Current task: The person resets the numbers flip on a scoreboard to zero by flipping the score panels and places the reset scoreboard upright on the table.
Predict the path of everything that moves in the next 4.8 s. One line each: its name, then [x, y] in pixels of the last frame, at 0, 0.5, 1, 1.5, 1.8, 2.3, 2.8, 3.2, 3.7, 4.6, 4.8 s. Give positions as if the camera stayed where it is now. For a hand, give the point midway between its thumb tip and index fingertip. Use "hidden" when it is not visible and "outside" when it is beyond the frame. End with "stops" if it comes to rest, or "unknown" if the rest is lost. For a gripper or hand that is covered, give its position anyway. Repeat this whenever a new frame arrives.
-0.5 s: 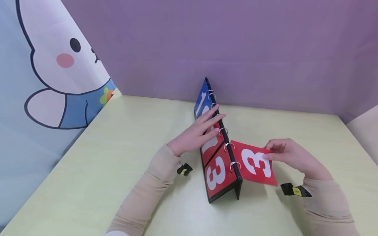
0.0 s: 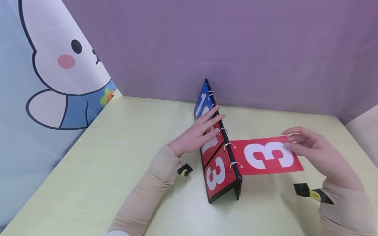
red number card (3/4): [266, 156] [273, 143] [266, 135] [198, 163] [198, 170] [217, 176] [220, 175] stops
red number card (4/5): hidden hidden hidden hidden hidden hidden hidden hidden [242, 186] [259, 167] [258, 164]
right hand: [282, 141] [304, 128] [254, 149] [224, 171] [222, 179] [222, 185] [244, 153] [234, 160] [234, 168] [265, 159] [267, 154]

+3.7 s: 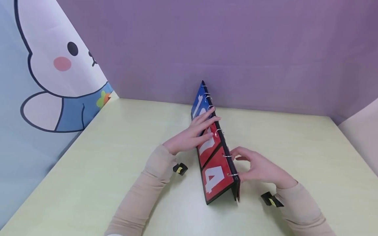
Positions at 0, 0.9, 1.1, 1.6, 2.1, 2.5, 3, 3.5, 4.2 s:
red number card (4/5): [238, 187] [254, 168] [254, 165] [254, 163] [251, 167] [255, 164] [262, 162] [270, 156] [271, 145]
right hand: [230, 169] [260, 160] [262, 155] [263, 156] [263, 162] [268, 154] [277, 151] [292, 140] [286, 144]

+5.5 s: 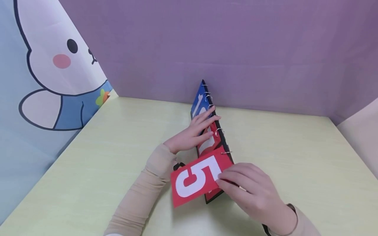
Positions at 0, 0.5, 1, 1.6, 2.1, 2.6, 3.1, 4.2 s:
red number card (4/5): [200, 177] [208, 176] [216, 175] stops
red number card (5/6): hidden hidden hidden hidden hidden [238, 186] [239, 185] [266, 163]
right hand: [216, 188] [216, 191] [231, 171] [230, 157] [228, 164] [229, 165] [231, 167] [283, 148]

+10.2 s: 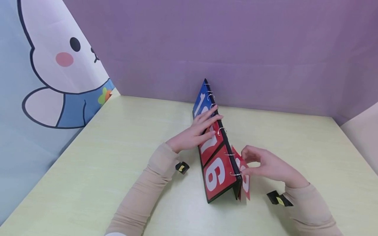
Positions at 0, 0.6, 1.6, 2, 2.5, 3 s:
red number card (6/7): [243, 173] [253, 169] [256, 164] [260, 161] [267, 157] [271, 155]
right hand: [241, 167] [258, 161] [264, 157] [269, 149] [276, 142] [285, 137]

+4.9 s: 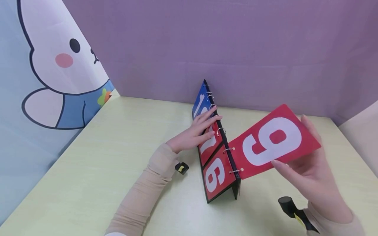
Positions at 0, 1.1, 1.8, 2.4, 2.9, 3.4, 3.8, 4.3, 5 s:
red number card (6/7): [272, 141] [205, 174] [218, 172] stops
red number card (7): hidden hidden hidden hidden [245, 175] [249, 169] [249, 167] [249, 165] [266, 157]
right hand: [283, 141] [222, 181] [234, 163] [229, 163] [239, 167] [251, 163] [252, 164] [253, 162] [284, 142]

